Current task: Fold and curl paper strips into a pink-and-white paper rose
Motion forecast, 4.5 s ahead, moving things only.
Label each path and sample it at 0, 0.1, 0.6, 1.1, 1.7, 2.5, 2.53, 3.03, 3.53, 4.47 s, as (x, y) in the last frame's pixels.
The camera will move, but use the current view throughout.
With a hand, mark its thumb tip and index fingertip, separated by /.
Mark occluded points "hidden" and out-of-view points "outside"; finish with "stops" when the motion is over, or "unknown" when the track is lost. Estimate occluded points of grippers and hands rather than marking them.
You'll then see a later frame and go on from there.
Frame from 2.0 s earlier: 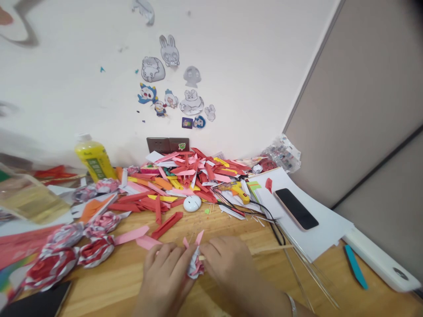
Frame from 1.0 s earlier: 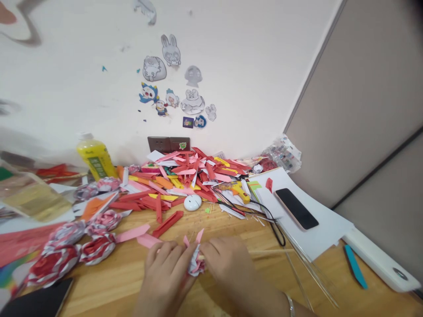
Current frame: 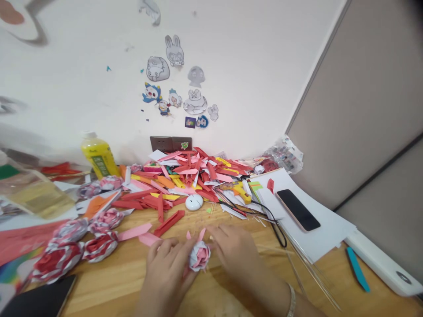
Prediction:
pink-and-white paper rose: (200, 255) (199, 256) (191, 243) (198, 255) (198, 258) (200, 260) (200, 260) (200, 260) (200, 261) (199, 264)
left hand: (195, 255)/(197, 240) (194, 256)/(196, 240) (196, 251)/(191, 230) (199, 258)/(197, 238) (196, 258)/(197, 241) (197, 259)/(200, 244) (196, 259)/(200, 244) (194, 259)/(200, 244) (196, 260)/(202, 246) (197, 262)/(203, 250)
right hand: (211, 240)/(206, 233) (211, 238)/(209, 234) (209, 234)/(213, 238) (208, 243)/(203, 244) (202, 250)/(202, 253) (206, 247)/(205, 254) (206, 248)/(206, 255) (204, 250)/(205, 252) (204, 253)/(205, 255) (203, 258)/(196, 251)

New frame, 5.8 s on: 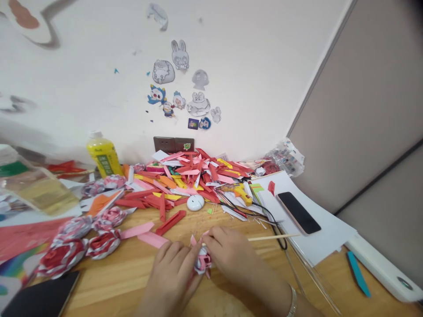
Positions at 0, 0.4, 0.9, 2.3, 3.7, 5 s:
wooden skewer: (251, 240) (254, 249) (255, 248) (255, 250) (252, 250) (252, 251)
right hand: (206, 247)/(206, 247) (206, 256)/(206, 253) (209, 250)/(209, 253) (208, 248)/(208, 250) (211, 250)/(209, 255) (210, 251)/(210, 256)

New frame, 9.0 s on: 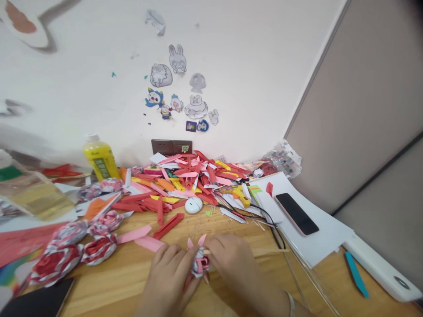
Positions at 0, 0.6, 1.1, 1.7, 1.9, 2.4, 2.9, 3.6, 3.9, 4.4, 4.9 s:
pink-and-white paper rose: (200, 263) (201, 262) (201, 263) (201, 258) (201, 257) (197, 246) (195, 258) (194, 260) (194, 261) stops
wooden skewer: (250, 252) (250, 253) (249, 253) (252, 256) (253, 253) (253, 257) (249, 256) (252, 259) (253, 263) (254, 263) (256, 265)
left hand: (199, 264)/(202, 249) (197, 264)/(203, 248) (197, 265)/(204, 249) (205, 267)/(201, 250) (201, 263)/(199, 244) (197, 259)/(201, 237) (199, 262)/(199, 248) (197, 261)/(200, 250) (197, 260)/(200, 246) stops
right hand: (206, 253)/(207, 255) (205, 247)/(203, 253) (204, 248)/(204, 254) (211, 237)/(210, 245) (215, 236)/(213, 243) (215, 237)/(214, 244) (202, 250)/(195, 241) (203, 251)/(202, 260) (204, 251)/(203, 261) (201, 254)/(203, 260) (202, 255)/(205, 264)

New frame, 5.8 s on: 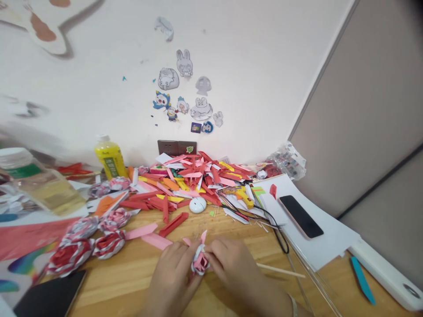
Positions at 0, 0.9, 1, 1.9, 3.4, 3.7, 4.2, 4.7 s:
pink-and-white paper rose: (200, 261) (201, 260) (201, 260) (201, 260) (206, 269) (203, 264) (201, 261) (202, 261)
wooden skewer: (258, 265) (249, 253) (249, 253) (249, 254) (251, 263) (250, 265) (249, 267) (254, 263)
left hand: (198, 260)/(204, 241) (196, 258)/(203, 242) (196, 258)/(203, 242) (196, 259)/(203, 243) (201, 266)/(211, 248) (207, 266)/(210, 253) (212, 271)/(208, 252) (211, 277)/(202, 240)
right hand: (204, 251)/(210, 261) (210, 250)/(207, 255) (210, 250)/(208, 257) (209, 250)/(206, 255) (213, 257)/(210, 247) (209, 252)/(209, 245) (206, 244)/(211, 257) (211, 247)/(211, 256)

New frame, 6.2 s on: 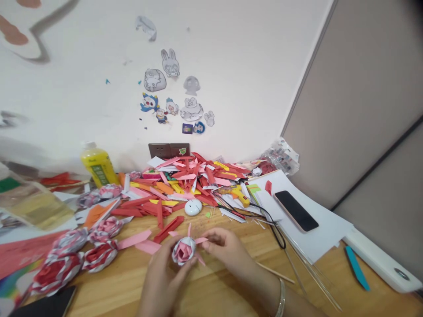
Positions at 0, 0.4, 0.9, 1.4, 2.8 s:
pink-and-white paper rose: (184, 251) (201, 253) (198, 275) (202, 274) (210, 293)
left hand: (193, 254)/(185, 240) (187, 258)/(186, 245) (197, 261)/(199, 255) (196, 261)/(196, 259) (205, 265)/(200, 279)
right hand: (199, 244)/(200, 241) (207, 234)/(205, 232) (198, 254)/(198, 254) (196, 257)/(197, 260) (202, 273)/(204, 268)

